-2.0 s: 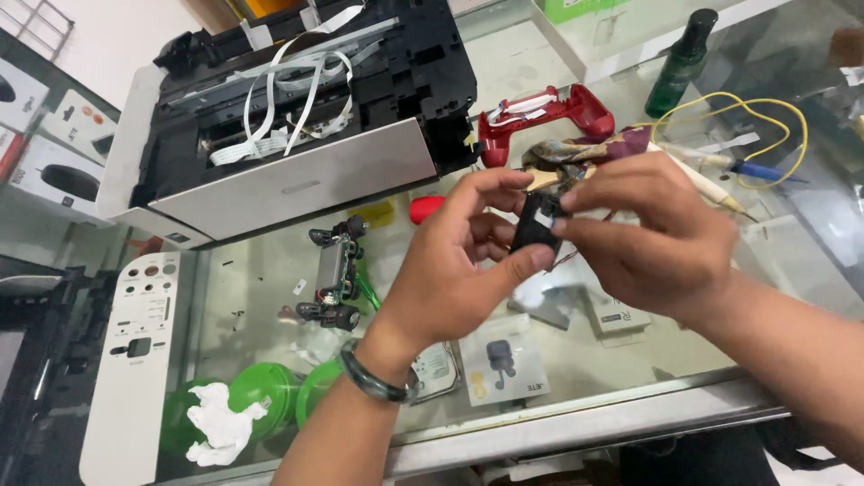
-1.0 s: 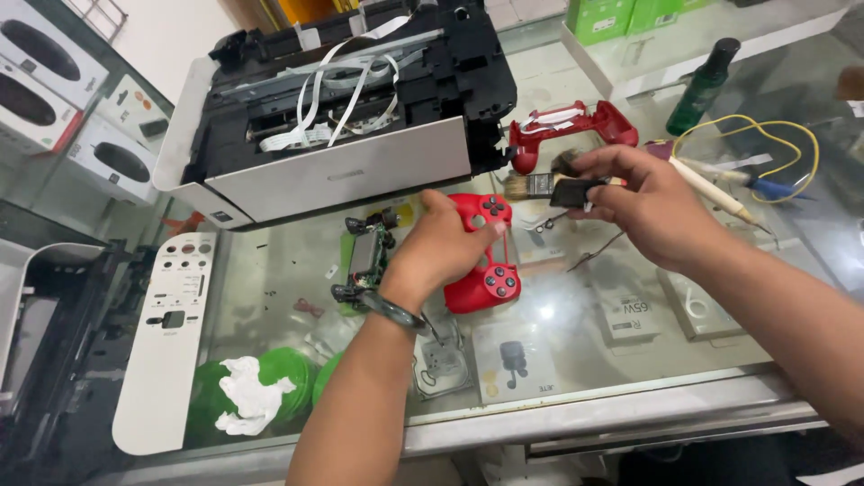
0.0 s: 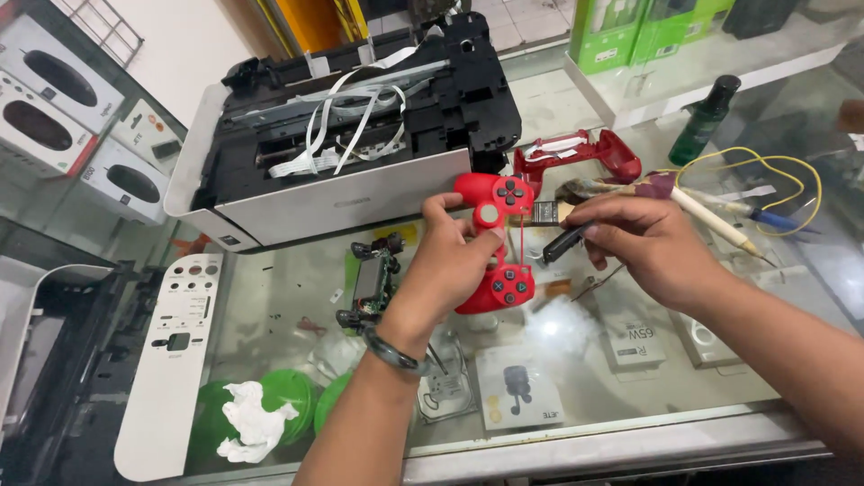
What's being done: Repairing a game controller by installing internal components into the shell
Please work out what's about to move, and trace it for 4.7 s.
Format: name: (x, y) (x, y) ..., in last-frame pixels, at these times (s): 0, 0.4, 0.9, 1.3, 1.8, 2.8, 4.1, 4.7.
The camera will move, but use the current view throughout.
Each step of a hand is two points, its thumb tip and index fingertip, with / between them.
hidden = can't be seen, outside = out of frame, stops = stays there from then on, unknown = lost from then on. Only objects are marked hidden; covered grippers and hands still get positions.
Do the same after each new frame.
red controller front shell: (497, 243) (506, 239) (510, 231) (522, 238) (534, 244) (526, 229) (542, 231) (540, 228)
black controller touchpad: (564, 243) (581, 227) (591, 216) (591, 224) (588, 230) (577, 248) (585, 228) (579, 227)
left hand: (496, 226)/(466, 204) (501, 226)/(465, 199) (504, 225)/(491, 197) (526, 229)/(500, 220) (535, 233)/(507, 227) (531, 226)/(496, 221) (552, 234)/(519, 190) (551, 230)/(516, 200)
right hand: (587, 233)/(572, 221) (610, 212)/(593, 213) (593, 228)/(588, 188) (592, 247)/(586, 205) (597, 236)/(601, 222) (585, 257)/(588, 239) (602, 230)/(578, 207) (596, 238)/(571, 210)

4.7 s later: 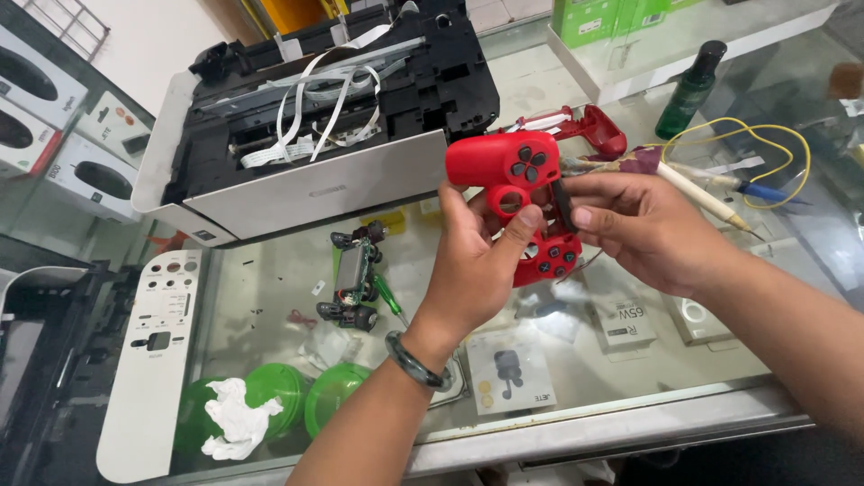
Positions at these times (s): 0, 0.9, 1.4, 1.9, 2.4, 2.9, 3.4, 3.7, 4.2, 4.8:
red controller front shell: (517, 209) (519, 211) (521, 214) (522, 216) (522, 218) (516, 220) (517, 224) (516, 228) (510, 221) (518, 225)
black controller touchpad: (563, 207) (554, 208) (553, 212) (555, 221) stops
left hand: (531, 210)/(495, 181) (532, 211)/(497, 185) (532, 212)/(499, 176) (533, 216)/(501, 180) (533, 217)/(502, 202) (526, 226)/(510, 222) (543, 244)/(514, 210) (543, 248)/(516, 206) (523, 231)/(507, 201) (520, 224)/(510, 207)
right hand: (580, 217)/(555, 189) (561, 237)/(560, 196) (558, 237)/(561, 198) (559, 237)/(560, 210) (556, 236)/(562, 218) (553, 237)/(558, 220) (555, 228)/(558, 218) (550, 224)/(548, 212) (549, 224)/(544, 207) (553, 236)/(556, 215)

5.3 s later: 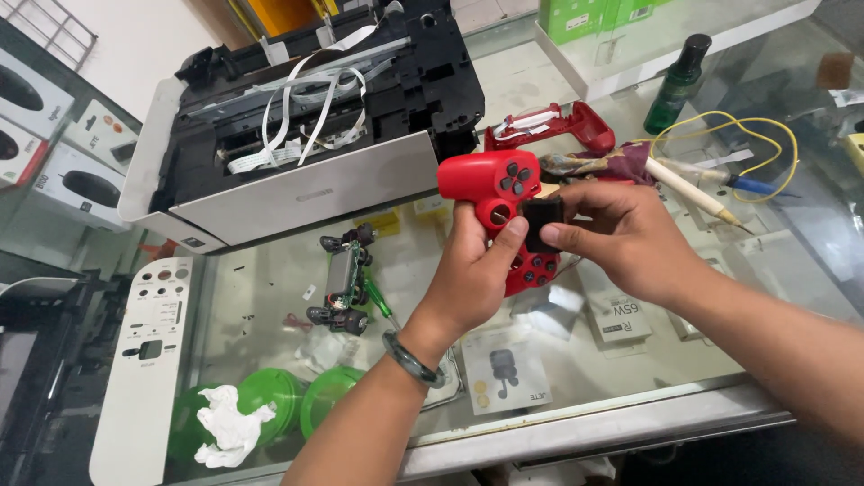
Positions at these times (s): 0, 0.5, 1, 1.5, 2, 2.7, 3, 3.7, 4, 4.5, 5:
red controller front shell: (508, 221) (468, 209) (503, 226) (505, 224) (500, 230) stops
black controller touchpad: (543, 223) (534, 241) (541, 218) (541, 223) (550, 232) (549, 222) (547, 220) (544, 215) (541, 220) (542, 223) (545, 228)
left hand: (513, 230)/(502, 207) (482, 203)/(472, 191) (515, 220)/(504, 203) (523, 228)/(508, 199) (526, 241)/(509, 211) (519, 234)/(506, 212) (530, 237)/(503, 213) (537, 239)/(504, 211) (539, 239)/(505, 211) (523, 237)/(499, 214) (535, 236)/(512, 202)
right hand: (544, 235)/(543, 218) (543, 246)/(533, 241) (542, 230)/(540, 217) (540, 238)/(538, 222) (549, 241)/(556, 231) (554, 226)/(546, 215) (552, 218)/(543, 211) (548, 207)/(530, 205) (545, 210)/(532, 210) (548, 216)/(535, 212) (549, 221)/(533, 215)

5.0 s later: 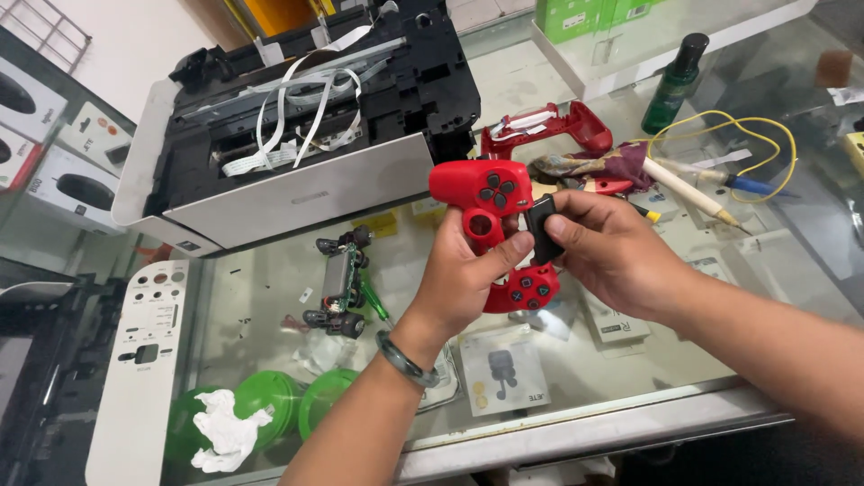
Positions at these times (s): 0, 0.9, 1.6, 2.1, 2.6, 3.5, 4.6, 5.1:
red controller front shell: (495, 235) (499, 233) (505, 238) (513, 241) (515, 241) (510, 237) (500, 232) (487, 228)
black controller touchpad: (543, 229) (543, 226) (535, 233) (550, 231) (553, 231) (553, 222) (532, 229) (517, 212)
left hand: (532, 238)/(509, 204) (531, 241)/(507, 201) (525, 224)/(507, 201) (522, 233)/(508, 213) (540, 244)/(517, 214) (528, 229)/(511, 202) (502, 215)/(502, 194) (464, 218)/(473, 200)
right hand: (547, 223)/(530, 217) (541, 226)/(528, 212) (524, 249)/(505, 215) (542, 254)/(527, 228) (546, 252)/(533, 228) (540, 252)/(542, 216) (537, 235)/(525, 222) (534, 226)/(520, 216)

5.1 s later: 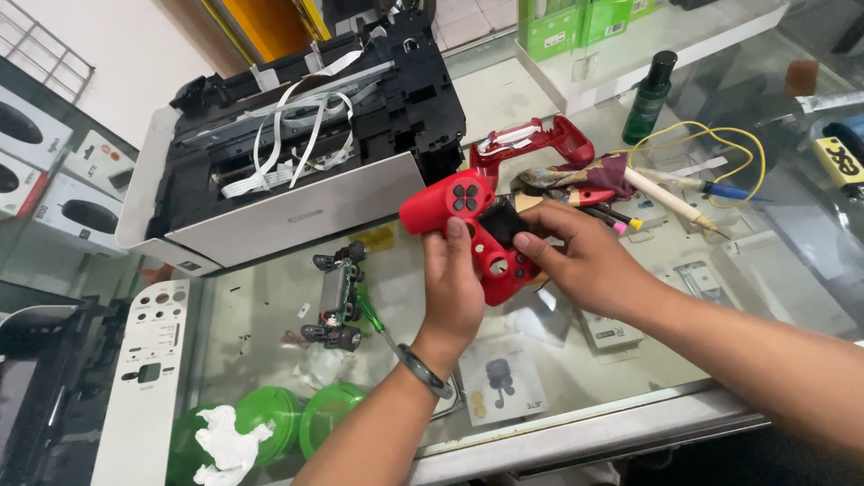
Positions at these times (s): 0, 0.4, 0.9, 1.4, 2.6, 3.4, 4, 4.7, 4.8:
red controller front shell: (477, 239) (488, 231) (481, 216) (364, 186) (209, 182) (296, 182) (339, 183) stops
black controller touchpad: (505, 223) (518, 206) (583, 124) (624, 137) hidden (588, 154) hidden hidden hidden
left hand: (454, 230)/(462, 212) (433, 204)/(453, 199) (421, 186)/(433, 185) (271, 169)/(297, 180) (109, 201)/(162, 215) (209, 186)/(246, 192) (253, 180)/(280, 192) (270, 183)/(302, 195) (273, 183)/(302, 192)
right hand: (521, 236)/(508, 226) (532, 221)/(520, 213) (597, 144)/(589, 145) (635, 132)/(654, 135) (407, 294)/(397, 290) (562, 159)/(549, 149) (463, 255)/(428, 244) (459, 210)/(429, 212) (463, 200)/(420, 204)

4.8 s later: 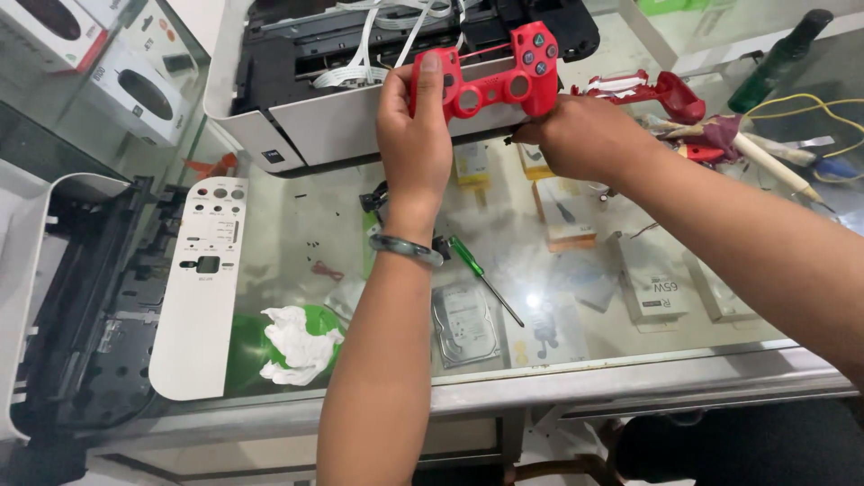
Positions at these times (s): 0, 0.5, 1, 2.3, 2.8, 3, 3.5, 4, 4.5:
red controller front shell: (491, 84) (491, 80) (498, 83) (519, 99) (505, 94) (509, 94) (517, 99) (511, 86) (557, 112)
thin dark red wire: hidden hidden hidden (651, 227) (656, 232) (658, 229) (673, 214) (692, 196) (692, 196)
left hand: (428, 62)/(439, 86) (426, 59)/(438, 88) (433, 62)/(447, 85) (460, 63)/(465, 85) (441, 65)/(453, 81) (443, 65)/(456, 83) (456, 65)/(465, 86) (442, 57)/(455, 77) (498, 73)/(505, 97)
right hand: (561, 141)/(513, 140) (545, 152)/(509, 138) (613, 192)/(558, 194) (642, 224)/(638, 220) (646, 224)/(635, 222) (645, 221)/(632, 213) (588, 207)/(583, 210) (475, 204)/(489, 203) (668, 150)/(649, 114)

